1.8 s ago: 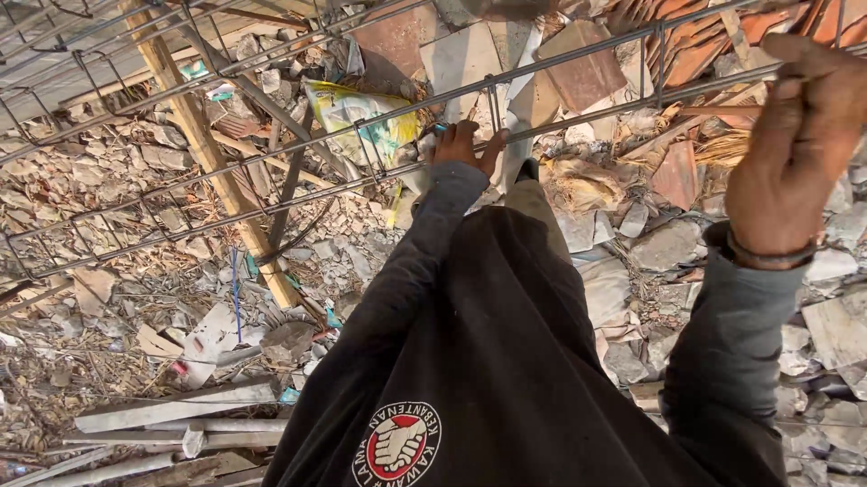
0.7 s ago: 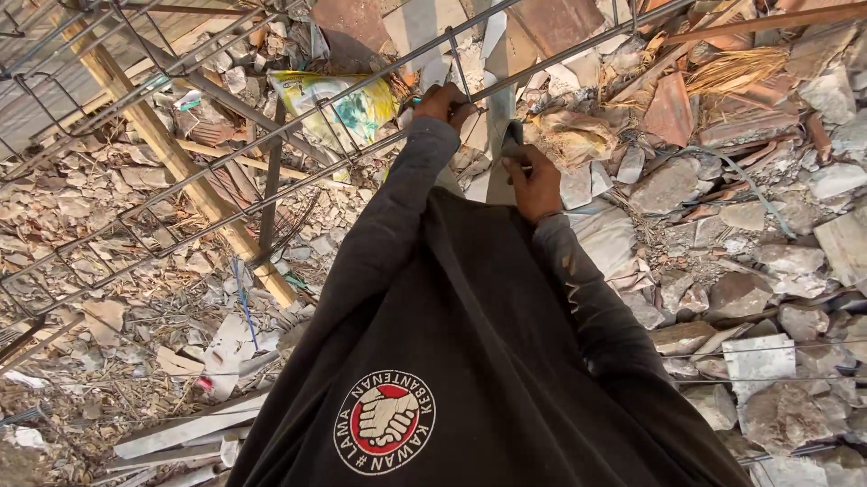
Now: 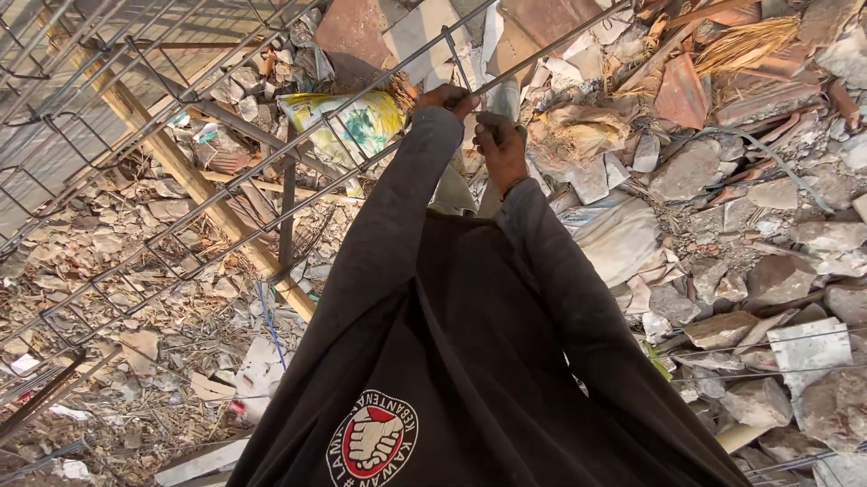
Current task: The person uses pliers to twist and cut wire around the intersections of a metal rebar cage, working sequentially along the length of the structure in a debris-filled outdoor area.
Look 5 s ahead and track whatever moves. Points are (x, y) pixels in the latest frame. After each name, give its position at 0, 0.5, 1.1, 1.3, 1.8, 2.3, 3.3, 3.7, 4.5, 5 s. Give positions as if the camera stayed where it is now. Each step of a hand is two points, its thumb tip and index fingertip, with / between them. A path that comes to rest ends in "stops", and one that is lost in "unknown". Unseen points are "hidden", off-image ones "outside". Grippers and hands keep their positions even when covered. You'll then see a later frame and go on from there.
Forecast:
thin tie wire: (474, 111) (469, 120) (466, 111) (469, 124) (464, 132) (467, 129) (462, 122) (466, 111) (474, 106) hidden
left hand: (475, 99)/(470, 94) (472, 110)/(464, 110) (464, 108)/(465, 108) (468, 103)/(467, 114) (462, 105)/(459, 118) (455, 108)/(455, 117) (450, 112)/(452, 118) (460, 99)/(462, 111) (463, 104)/(459, 106) (484, 116)/(504, 110)
right hand: (481, 123)/(478, 118) (476, 128)/(471, 128) (471, 111)/(474, 103) (477, 139)/(482, 129) (473, 140)/(466, 147) (484, 134)/(483, 129) (505, 110)/(500, 109) (484, 106)/(485, 99) (505, 95)/(490, 106) outside

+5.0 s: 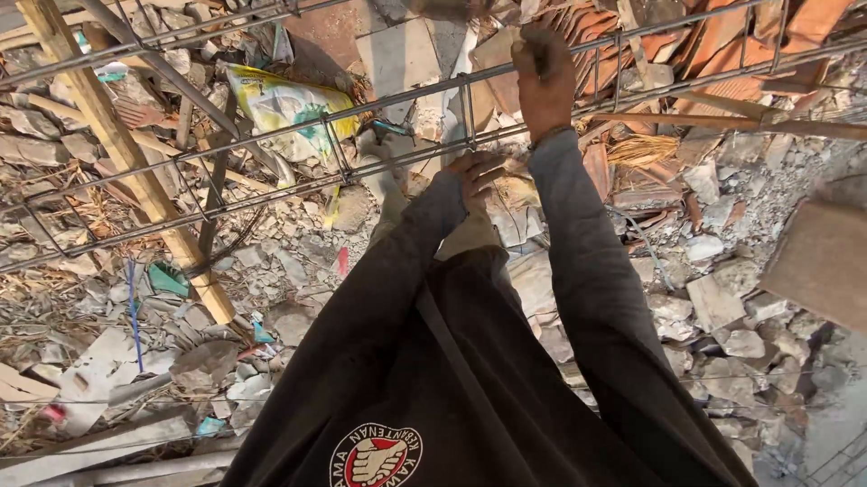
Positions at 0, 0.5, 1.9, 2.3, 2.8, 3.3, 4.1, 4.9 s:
steel tying pliers: hidden hidden (511, 190) (500, 176) (514, 190) (519, 175) (526, 188) (523, 184)
left hand: (471, 158)/(488, 156) (459, 166)/(465, 172) (482, 185)/(486, 168) (492, 184)/(492, 169) (480, 174)/(474, 182) (507, 146)/(508, 144) (542, 138)/(534, 147) (531, 133)/(538, 151)
right hand: (518, 46)/(526, 32) outside (515, 219)/(517, 173) (487, 192)/(490, 186) (519, 193)/(496, 202) (519, 208)/(539, 186) (523, 200)/(513, 199) (530, 216)/(534, 215)

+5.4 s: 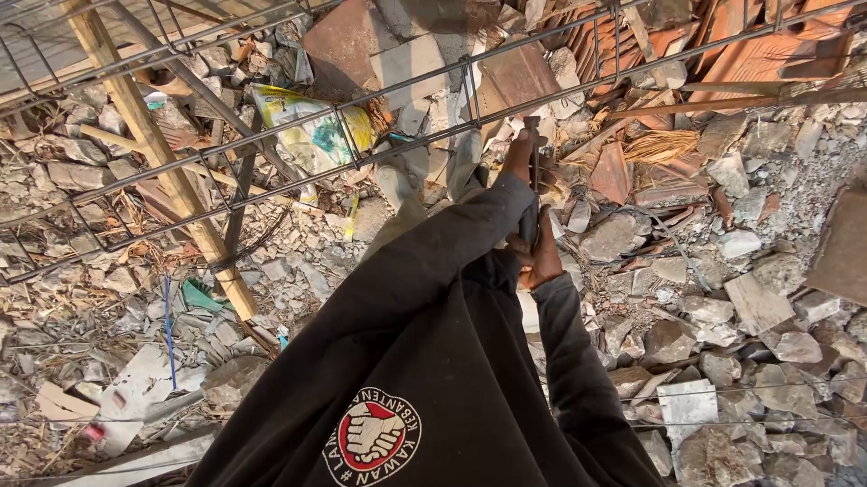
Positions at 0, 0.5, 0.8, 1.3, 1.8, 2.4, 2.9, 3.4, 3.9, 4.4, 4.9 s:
steel tying pliers: (532, 176) (480, 182) (503, 165) outside outside (276, 29) stops
thin tie wire: hidden hidden hidden hidden hidden (310, 138) (281, 145) (292, 143) (280, 144) stops
left hand: (523, 136)/(542, 141) (561, 189)/(572, 171) (472, 172)/(473, 157) (312, 163)/(316, 160) (302, 179)/(304, 177) (330, 160)/(329, 162) (271, 166)/(293, 162) (318, 159)/(319, 152) (309, 152)/(309, 155) (297, 149)/(300, 156) (283, 151)/(287, 159)
right hand: (547, 208)/(517, 226) (571, 191)/(540, 172) (504, 169)/(503, 150) outside (323, 2)/outside (275, 114)/(280, 114) (263, 130)/(261, 125) (261, 131)/(265, 126) (260, 152)/(260, 144) (287, 170)/(271, 158) (294, 150)/(280, 130)

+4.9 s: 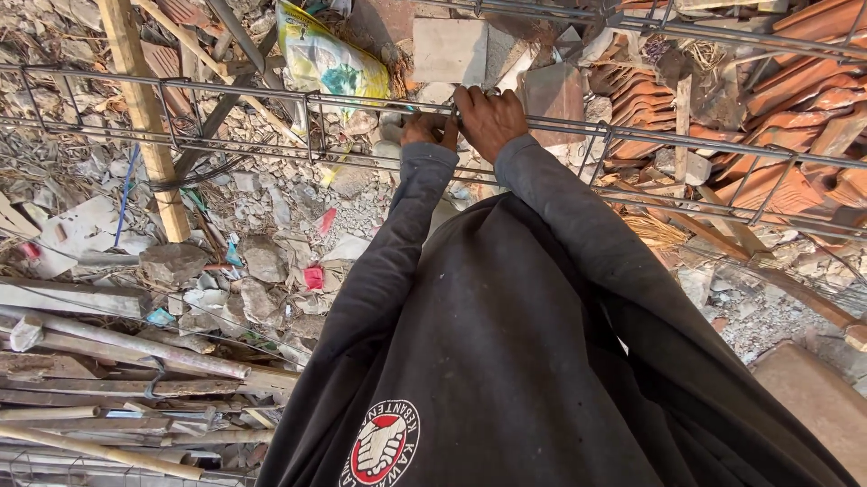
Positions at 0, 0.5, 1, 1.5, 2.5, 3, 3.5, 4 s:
steel tying pliers: (591, 32) (591, 32) (591, 32) (591, 32) (636, 13) outside (521, 123) (473, 82)
thin tie wire: (452, 111) (459, 109) (471, 84) (502, 59) (459, 56) (437, 54) (451, 65) (438, 109)
left hand: (452, 117)/(448, 125) (456, 132)/(456, 129) (458, 84)/(461, 77) (518, 35)/(518, 25) (508, 86)/(501, 83) (443, 72)/(464, 83) (447, 44)/(446, 42) (423, 101)/(417, 105)
right hand: (460, 121)/(465, 99) (478, 108)/(471, 96) (496, 103)/(484, 97) (491, 109)/(485, 103) outside outside (547, 156)/(536, 115) (524, 61)/(502, 57)

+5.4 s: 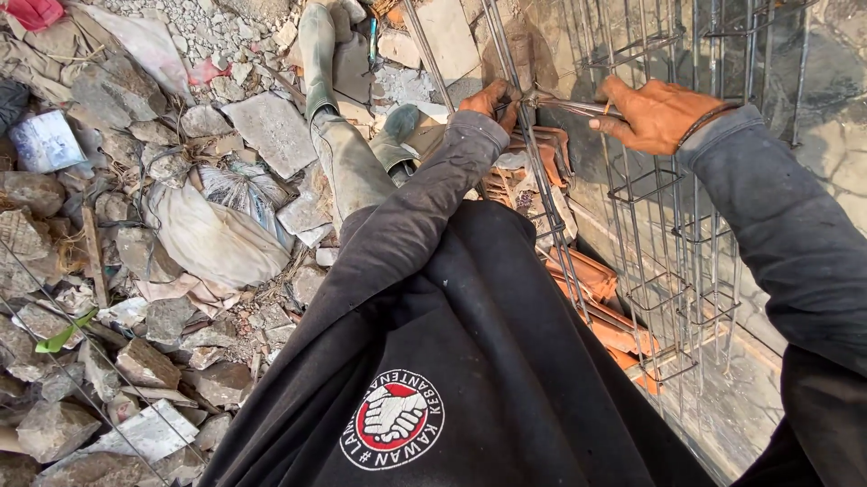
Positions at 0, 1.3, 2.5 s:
steel tying pliers: (585, 110) (609, 120) (605, 130)
left hand: (516, 104)/(513, 94) (586, 91)/(611, 105) (584, 109)/(611, 120)
right hand: (596, 124)/(610, 105) (628, 146)/(659, 98) (620, 171)/(649, 128)

